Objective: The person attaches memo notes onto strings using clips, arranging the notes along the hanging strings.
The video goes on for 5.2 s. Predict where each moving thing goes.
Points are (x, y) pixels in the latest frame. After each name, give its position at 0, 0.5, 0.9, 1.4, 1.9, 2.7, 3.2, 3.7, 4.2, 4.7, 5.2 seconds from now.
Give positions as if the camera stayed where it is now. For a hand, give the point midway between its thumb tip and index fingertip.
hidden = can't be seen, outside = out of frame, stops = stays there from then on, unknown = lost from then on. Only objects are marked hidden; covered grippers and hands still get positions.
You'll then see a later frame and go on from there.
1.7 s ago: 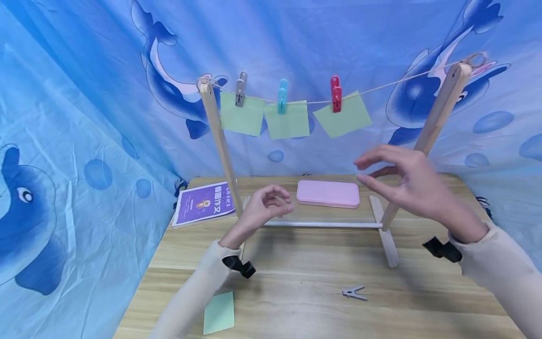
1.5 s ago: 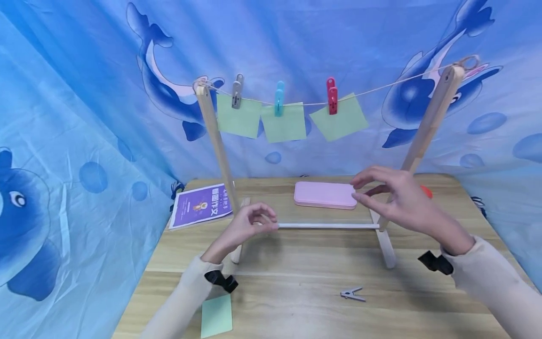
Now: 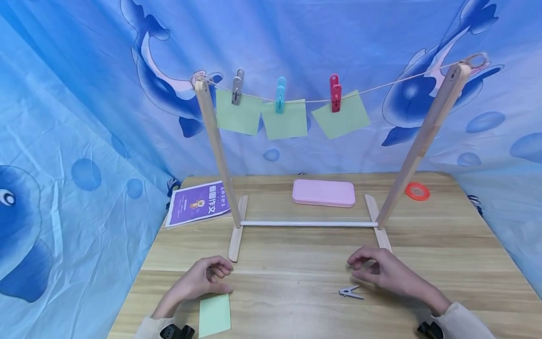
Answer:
green memo note: (214, 315) (215, 316) (218, 301) (221, 295) (221, 293) (228, 290) (239, 276) (255, 260) (278, 238) (301, 219) (325, 196)
gray clothespin: (351, 293) (351, 293) (350, 293) (349, 290) (349, 290) (348, 282) (352, 270) (359, 255) (362, 243) (370, 221) (376, 199)
left hand: (225, 281) (218, 295) (216, 286) (219, 280) (221, 279) (220, 279) (226, 268) (236, 260) (257, 242) (280, 224) (303, 201)
right hand: (348, 273) (348, 285) (350, 290) (351, 291) (352, 292) (351, 285) (352, 273) (359, 257) (361, 244) (369, 223) (380, 200)

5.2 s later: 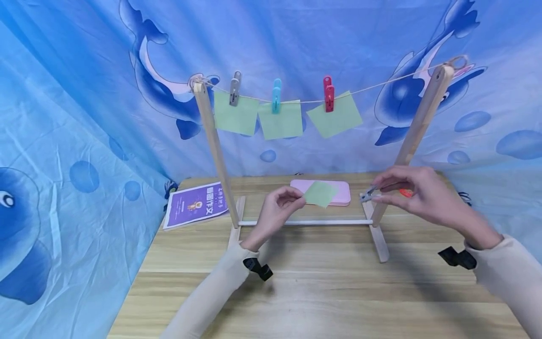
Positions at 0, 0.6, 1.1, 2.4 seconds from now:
green memo note: (320, 194) (352, 162) (373, 143) (387, 102)
gray clothespin: (369, 195) (380, 156) (389, 124) (400, 69)
left hand: (300, 199) (330, 174) (350, 157) (362, 122)
right hand: (373, 196) (391, 155) (402, 116) (409, 50)

